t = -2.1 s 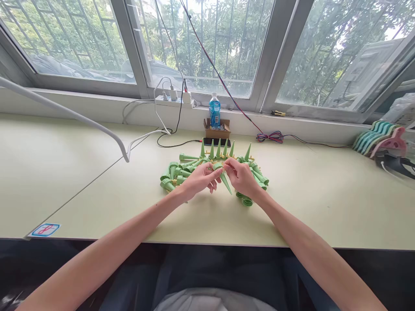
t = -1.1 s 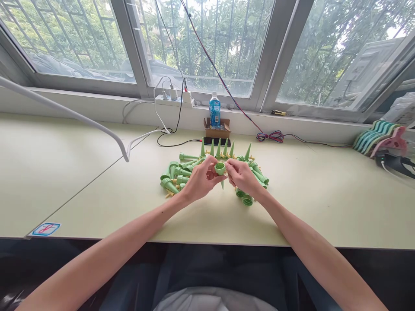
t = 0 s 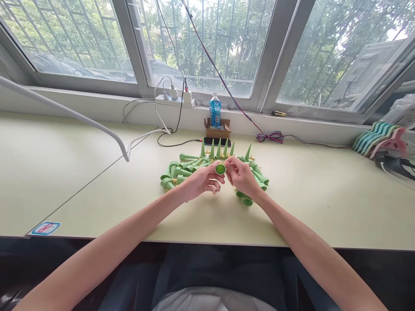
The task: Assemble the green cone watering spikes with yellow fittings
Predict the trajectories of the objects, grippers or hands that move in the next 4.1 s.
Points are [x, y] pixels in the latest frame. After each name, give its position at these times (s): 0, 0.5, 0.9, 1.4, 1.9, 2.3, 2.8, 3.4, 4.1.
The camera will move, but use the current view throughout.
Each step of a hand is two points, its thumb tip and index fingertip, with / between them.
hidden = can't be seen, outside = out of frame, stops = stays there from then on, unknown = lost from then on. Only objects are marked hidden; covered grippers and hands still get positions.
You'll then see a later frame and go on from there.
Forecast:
left hand: [221, 162]/[224, 175] [226, 169]/[220, 176] [226, 174]/[223, 174] [224, 174]/[223, 173] [216, 155]/[217, 163] [223, 162]/[221, 174] [223, 165]/[220, 171] [227, 176]/[222, 166] [216, 155]/[216, 173]

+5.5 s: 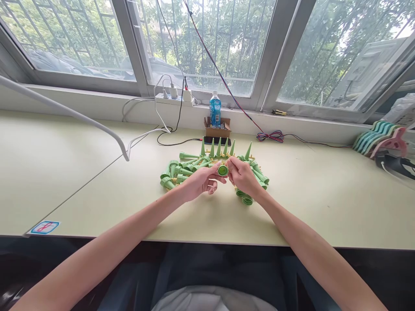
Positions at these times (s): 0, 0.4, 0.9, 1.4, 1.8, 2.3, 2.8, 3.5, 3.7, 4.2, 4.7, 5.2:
left hand: [223, 163]/[225, 177] [226, 171]/[220, 178] [225, 175]/[223, 174] [226, 174]/[222, 174] [219, 159]/[222, 167] [224, 165]/[222, 174] [227, 169]/[225, 167] [224, 176]/[226, 165] [223, 177]/[226, 165] [230, 180]/[224, 163] [221, 159]/[218, 168] [223, 162]/[226, 179]

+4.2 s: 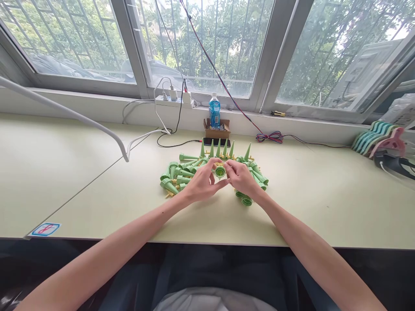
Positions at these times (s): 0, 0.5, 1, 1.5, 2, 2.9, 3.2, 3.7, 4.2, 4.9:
left hand: [230, 181]/[223, 164] [221, 160]/[217, 169] [222, 163]/[225, 180] [227, 174]/[221, 182] [227, 178]/[222, 181] [220, 160]/[222, 170] [224, 165]/[222, 173] [227, 172]/[220, 169] [229, 178]/[221, 171] [220, 162]/[218, 163]

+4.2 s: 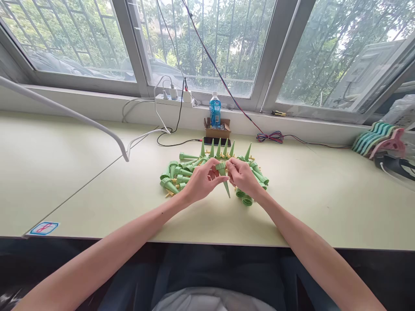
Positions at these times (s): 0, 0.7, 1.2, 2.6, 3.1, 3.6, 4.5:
left hand: [230, 178]/[221, 171] [221, 162]/[218, 163] [221, 162]/[225, 184] [225, 179]/[223, 181] stops

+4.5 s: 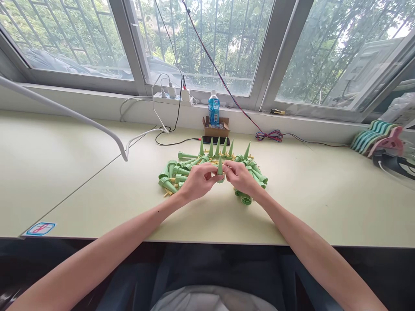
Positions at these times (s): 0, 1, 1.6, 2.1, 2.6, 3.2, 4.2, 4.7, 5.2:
green cone watering spike: [220, 169] [217, 167] [218, 166] [219, 166] [218, 165] [219, 165] [218, 165] [218, 173] [215, 180]
left hand: [223, 176]/[219, 181] [223, 169]/[217, 175] [224, 170]/[222, 179] [222, 169]/[221, 179] [222, 168]/[220, 178] [222, 168]/[223, 177] [222, 168]/[220, 178] [222, 172]/[220, 167] [217, 179]/[219, 177]
right hand: [223, 167]/[228, 175] [215, 174]/[225, 174] [214, 178]/[227, 179] [214, 179]/[224, 181] [212, 179]/[225, 179] [212, 179]/[228, 179] [213, 179]/[226, 180] [226, 159]/[231, 172] [231, 158]/[231, 173]

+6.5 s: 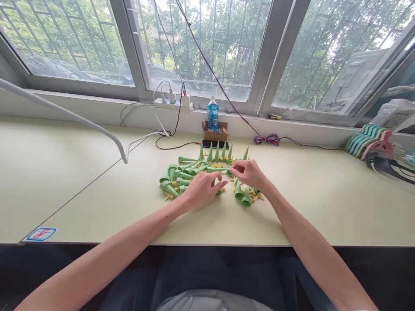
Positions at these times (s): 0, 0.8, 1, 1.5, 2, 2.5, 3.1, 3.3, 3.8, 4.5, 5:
green cone watering spike: [219, 189] [219, 189] [219, 189] [219, 189] [219, 189] [219, 189] [219, 189] [218, 185] [219, 184] [213, 171] [213, 171]
small yellow fitting: hidden hidden [231, 189] [225, 181] [222, 176] [220, 173] [223, 169] [222, 168] [223, 168] stops
left hand: [228, 181]/[221, 185] [225, 176]/[217, 185] [225, 177]/[216, 186] [224, 178]/[218, 185] [222, 175]/[219, 181] [220, 172]/[218, 178] [225, 183]/[220, 185] [226, 187]/[219, 191] [227, 187]/[223, 188] [220, 177]/[218, 168] [219, 176]/[217, 168]
right hand: [231, 169]/[237, 175] [232, 190]/[237, 188] [231, 190]/[235, 190] [227, 183]/[229, 186] [224, 178]/[225, 182] [222, 177]/[222, 179] [226, 171]/[224, 172] [225, 171]/[224, 172] [225, 170]/[224, 172] [227, 166]/[226, 170] [227, 166]/[225, 171]

